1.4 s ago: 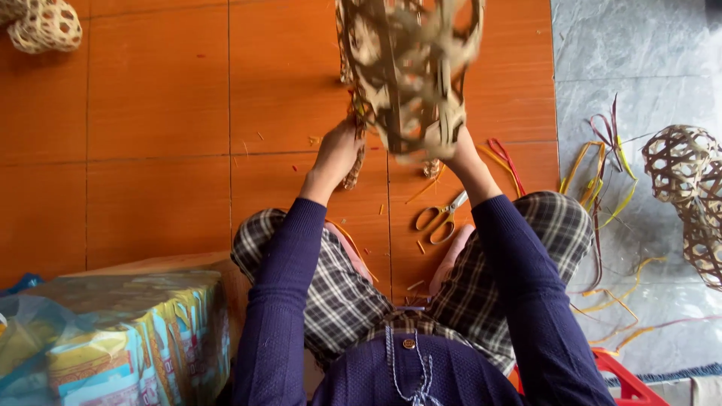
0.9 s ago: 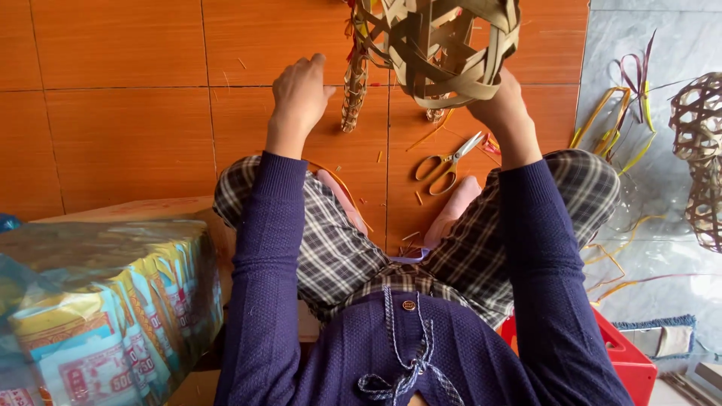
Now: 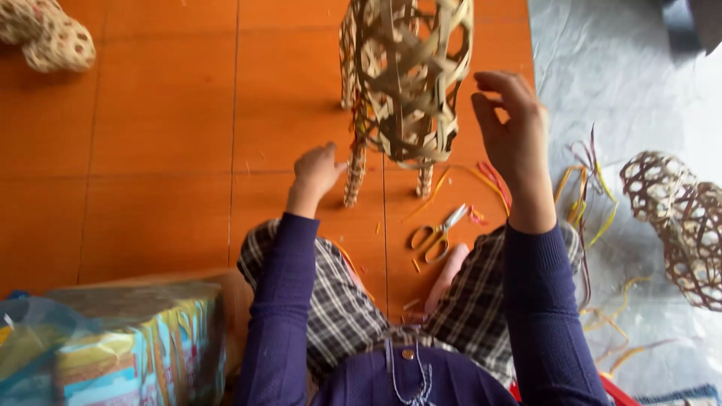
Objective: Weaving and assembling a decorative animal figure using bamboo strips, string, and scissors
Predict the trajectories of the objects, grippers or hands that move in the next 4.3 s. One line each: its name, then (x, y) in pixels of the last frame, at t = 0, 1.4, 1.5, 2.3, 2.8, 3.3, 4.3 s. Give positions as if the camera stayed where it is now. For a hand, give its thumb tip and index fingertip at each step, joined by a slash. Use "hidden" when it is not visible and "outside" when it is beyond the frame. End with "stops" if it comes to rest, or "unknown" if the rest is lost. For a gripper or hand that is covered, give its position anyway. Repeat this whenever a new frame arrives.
woven bamboo horse figure: (397, 79) (397, 79) (397, 81) (394, 82) (389, 84) (393, 74) (415, 113)
left hand: (348, 163)/(332, 151) (384, 170)/(378, 166) (414, 181)/(414, 139) (402, 168)/(401, 132) (411, 175)/(402, 142) (300, 124)/(307, 124) (388, 169)/(376, 178)
right hand: (478, 94)/(475, 77) (425, 171)/(441, 123) (409, 182)/(432, 126) (389, 171)/(413, 157) (397, 168)/(414, 158) (468, 131)/(483, 103) (413, 110)/(439, 59)

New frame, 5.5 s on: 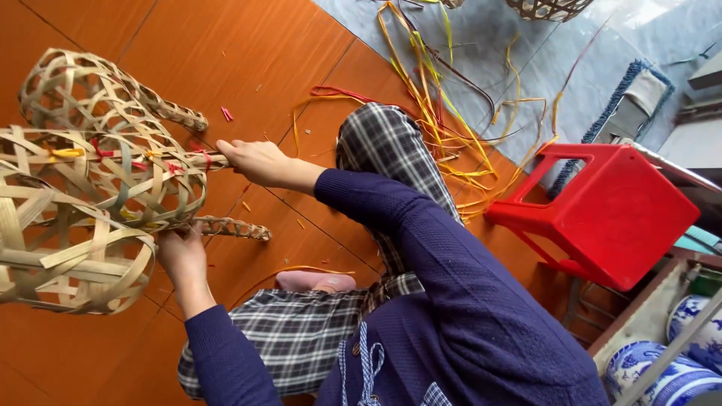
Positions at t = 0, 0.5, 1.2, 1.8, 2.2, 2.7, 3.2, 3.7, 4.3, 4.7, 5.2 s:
woven bamboo horse figure: (118, 175) (100, 185) (136, 180) (115, 178) (114, 181) (107, 181) (127, 198) (134, 198) (125, 194) (127, 197) (132, 196)
left hand: (201, 220)/(176, 220) (206, 214)/(182, 212) (185, 231)/(159, 225) (170, 226)/(154, 219) (154, 224)/(166, 223) (157, 240)/(132, 228) (210, 235)/(192, 226) (214, 218)/(206, 227) (217, 215)/(214, 226) (218, 216)/(214, 223) (239, 222)/(233, 240)
right hand: (237, 172)/(227, 156) (249, 165)/(234, 143) (247, 176)/(233, 152) (240, 176)/(242, 164) (250, 214)/(236, 192) (231, 232)/(231, 217) (260, 243)/(245, 214) (273, 230)/(258, 211) (249, 228)/(233, 201) (258, 227)/(241, 206) (258, 234)/(238, 206)

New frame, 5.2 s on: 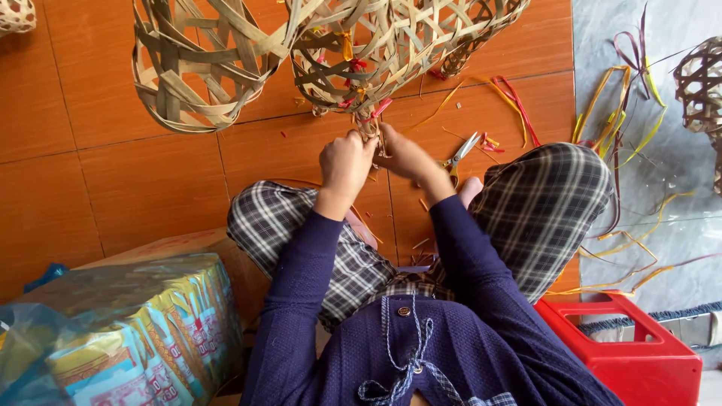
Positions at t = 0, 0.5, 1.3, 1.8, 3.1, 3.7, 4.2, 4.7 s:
woven bamboo horse figure: (355, 51) (361, 41) (361, 41) (361, 41) (369, 36) (350, 36) (345, 20) (351, 30)
yellow tying strip: (440, 106) (440, 106) (411, 156) (382, 171) (366, 149) (372, 142) (377, 136) (378, 188)
left hand: (376, 141)/(357, 150) (367, 181)/(348, 176) (402, 164)/(404, 164) (364, 180)/(370, 188) (353, 149)/(354, 155) (374, 148)/(371, 158) (367, 141)/(377, 132) (369, 145)/(376, 147)
right hand: (369, 160)/(374, 123) (419, 155)/(415, 133) (419, 157)/(418, 154) (394, 172)/(392, 167) (373, 137)/(374, 132) (381, 139)/(383, 137) (373, 149)/(379, 149) (374, 140)/(370, 141)

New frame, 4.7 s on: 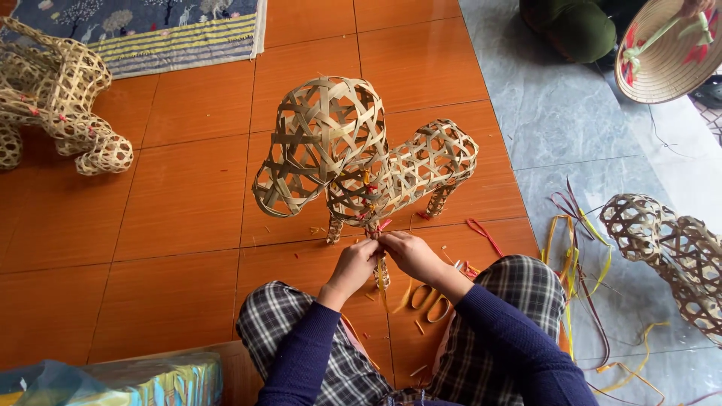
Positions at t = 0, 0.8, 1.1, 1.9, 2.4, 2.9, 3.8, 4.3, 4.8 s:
woven bamboo horse figure: (370, 169) (370, 170) (368, 170) (364, 167) (353, 164) (349, 171) stops
yellow tying strip: (384, 288) (368, 278) (372, 281) (384, 272) (377, 275) (372, 272) (365, 282) stops
left hand: (377, 252)/(383, 252) (378, 254)/(380, 251) (376, 255)/(377, 256) (372, 246)/(378, 247) (365, 242)/(371, 242) stops
right hand: (382, 245)/(379, 245) (384, 257)/(389, 256) (389, 255)/(384, 253) (379, 251)/(372, 237) (374, 244)/(366, 234) (373, 245)/(365, 237) stops

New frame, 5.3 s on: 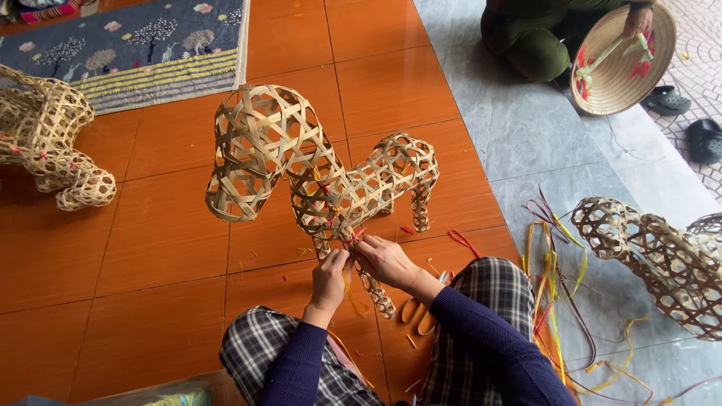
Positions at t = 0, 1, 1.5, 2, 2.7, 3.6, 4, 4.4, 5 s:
yellow tying strip: (350, 291) (338, 289) (338, 288) (333, 290) (347, 281) (360, 279) (363, 285) (377, 271) (400, 253)
right hand: (357, 256)/(361, 256) (362, 250)/(366, 247) (363, 246)/(364, 249) (360, 251)/(361, 254) (364, 266)/(356, 260) (362, 264)/(357, 259) (359, 268)/(361, 265) (358, 259)/(367, 266) (381, 226)/(353, 234)

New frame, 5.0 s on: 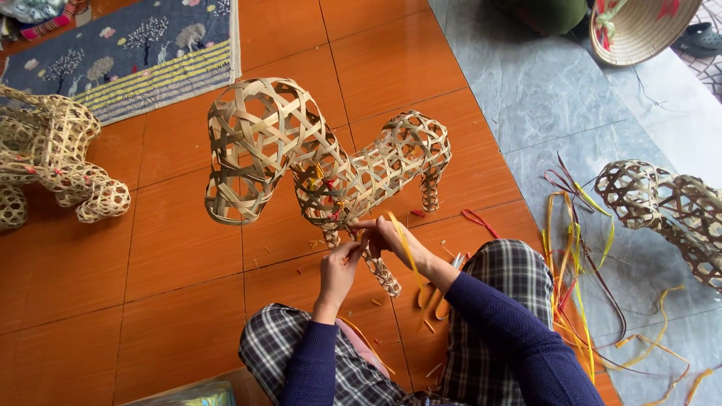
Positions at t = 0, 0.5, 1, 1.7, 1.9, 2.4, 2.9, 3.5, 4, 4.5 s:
woven bamboo horse figure: (331, 178) (333, 178) (322, 179) (317, 176) (316, 178) (317, 183) (313, 180) (320, 177) (323, 176) (317, 180)
yellow tying strip: (402, 239) (418, 247) (418, 243) (411, 221) (400, 229) (362, 239) (359, 236) (360, 240) stops
left hand: (361, 246)/(364, 248) (364, 246)/(364, 248) (365, 245)/(368, 246) (354, 237)/(357, 238) (353, 238)/(356, 239) (352, 243)/(354, 243) (353, 249)/(348, 234) (366, 258)/(366, 255) (362, 254)/(362, 255) (360, 255)/(360, 260)
right hand: (378, 214)/(351, 224) (369, 246)/(348, 229) (367, 249)/(357, 238) (363, 250)/(361, 248) (363, 249)/(364, 249) (363, 251)/(366, 254) (366, 250)/(367, 252) (360, 247)/(358, 249) stops

